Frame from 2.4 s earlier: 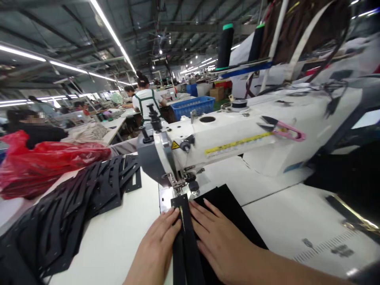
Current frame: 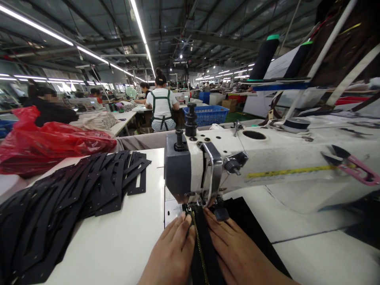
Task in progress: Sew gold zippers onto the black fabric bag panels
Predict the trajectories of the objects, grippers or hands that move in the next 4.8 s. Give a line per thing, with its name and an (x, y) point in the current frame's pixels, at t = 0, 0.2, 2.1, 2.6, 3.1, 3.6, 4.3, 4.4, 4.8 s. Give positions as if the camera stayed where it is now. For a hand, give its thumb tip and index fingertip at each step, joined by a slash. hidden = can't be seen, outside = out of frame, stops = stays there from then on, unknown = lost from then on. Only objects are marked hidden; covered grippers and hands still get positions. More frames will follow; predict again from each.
black fabric panel with gold zipper: (226, 247) (226, 248) (237, 262) (240, 263) (233, 247) (227, 226) (222, 215) (220, 216) (216, 216)
left hand: (189, 242)/(197, 230) (189, 242)/(198, 228) (186, 260)/(200, 250) (192, 263)/(201, 250) (192, 248)/(199, 238) (192, 237)/(197, 227) (184, 234)/(197, 226) (187, 234)/(197, 228) (178, 241)/(193, 231)

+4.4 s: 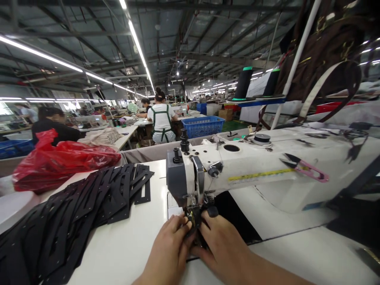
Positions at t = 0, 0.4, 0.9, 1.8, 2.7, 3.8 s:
black fabric panel with gold zipper: (217, 218) (213, 218) (217, 220) (219, 219) (220, 217) (213, 205)
left hand: (189, 235)/(198, 229) (182, 242)/(195, 232) (194, 238)/(201, 233) (190, 240)/(200, 236) (193, 243)/(198, 241) (188, 225)/(194, 222)
right hand: (196, 240)/(194, 229) (202, 220)/(199, 230) (208, 220)/(203, 222) (202, 207)/(202, 213) (212, 241)/(200, 242) (207, 216)/(203, 225)

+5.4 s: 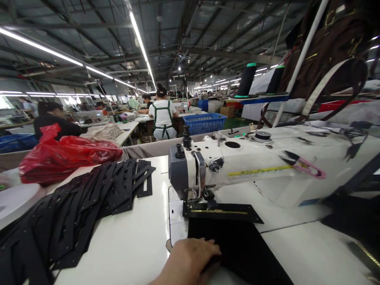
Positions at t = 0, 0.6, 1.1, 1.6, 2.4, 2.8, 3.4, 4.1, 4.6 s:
black fabric panel with gold zipper: (226, 237) (229, 214) (224, 229) (227, 236) (227, 225) (227, 225) (227, 224) (230, 223) (227, 221)
left hand: (215, 259)/(224, 255) (185, 234)/(194, 233) (251, 265)/(257, 256) (187, 223)/(191, 217) (187, 220)/(194, 217) (189, 217)/(194, 216) (191, 214)/(193, 215) (189, 211)/(191, 214) (188, 210)/(189, 215)

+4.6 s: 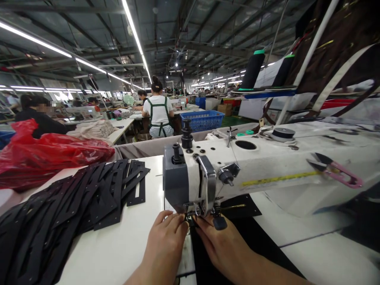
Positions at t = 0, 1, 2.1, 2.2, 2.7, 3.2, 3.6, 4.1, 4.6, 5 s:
black fabric panel with gold zipper: (236, 239) (214, 282) (240, 275) (240, 269) (240, 268) (241, 269) (233, 268) (231, 269) (223, 260) (225, 264)
left hand: (187, 223)/(189, 229) outside/(209, 279) outside outside (190, 255)/(195, 260) (190, 252)/(197, 255) (185, 249)/(194, 232) (189, 251)/(197, 240) (188, 249)/(194, 237) (199, 272)/(199, 257)

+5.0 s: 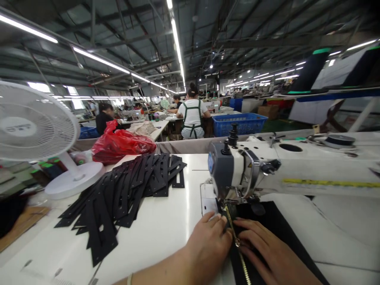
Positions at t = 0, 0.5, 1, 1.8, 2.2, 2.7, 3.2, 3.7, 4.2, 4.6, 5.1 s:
black fabric panel with gold zipper: (261, 245) (269, 254) (278, 265) (269, 245) (259, 233) (257, 228) (256, 230) (264, 233) (259, 223) (255, 217) (252, 214)

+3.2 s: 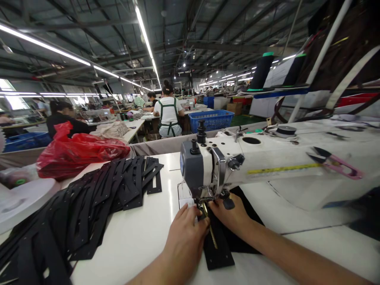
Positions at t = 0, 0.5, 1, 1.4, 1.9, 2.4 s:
black fabric panel with gold zipper: (229, 223) (234, 226) (230, 216) (226, 211) (224, 208) (220, 202)
left hand: (203, 228)/(211, 221) (205, 243)/(213, 234) (203, 229)/(208, 221) (200, 226)/(203, 220) (201, 227)/(205, 224) (200, 213)/(203, 218)
right hand: (213, 199)/(213, 207) (224, 259)/(209, 240) (218, 241)/(205, 225) (216, 230)/(204, 216) (217, 227)/(205, 214) (213, 212)/(200, 204)

